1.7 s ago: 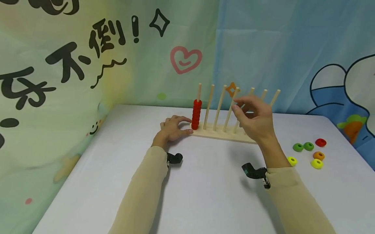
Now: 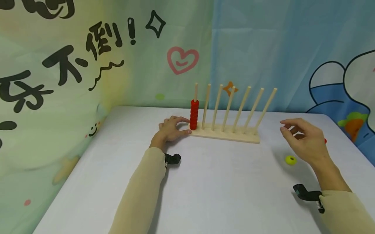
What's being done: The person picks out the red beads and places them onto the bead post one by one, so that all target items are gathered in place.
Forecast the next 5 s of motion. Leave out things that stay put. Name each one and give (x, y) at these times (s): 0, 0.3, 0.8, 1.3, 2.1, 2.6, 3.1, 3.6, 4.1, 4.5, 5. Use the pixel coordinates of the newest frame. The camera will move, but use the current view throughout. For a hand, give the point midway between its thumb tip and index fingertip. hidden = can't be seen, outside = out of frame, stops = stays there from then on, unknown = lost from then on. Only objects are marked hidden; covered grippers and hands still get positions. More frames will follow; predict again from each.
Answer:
red wooden bead: (325, 140) (325, 140) (325, 140) (325, 140) (319, 142) (319, 141) (327, 135) (318, 130) (299, 119) (291, 119) (273, 119)
right hand: (283, 126) (294, 123) (311, 126) (317, 134) (319, 141) (319, 141) (322, 132) (315, 129) (296, 119) (288, 118) (271, 118)

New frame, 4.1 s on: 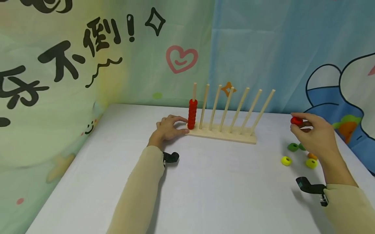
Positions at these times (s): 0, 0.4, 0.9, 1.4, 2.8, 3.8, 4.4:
red wooden bead: (297, 121) (290, 120) (272, 120) (252, 119) (207, 99) (195, 83) (194, 97)
right hand: (293, 120) (286, 119) (269, 119) (250, 119) (207, 102) (194, 83) (199, 98)

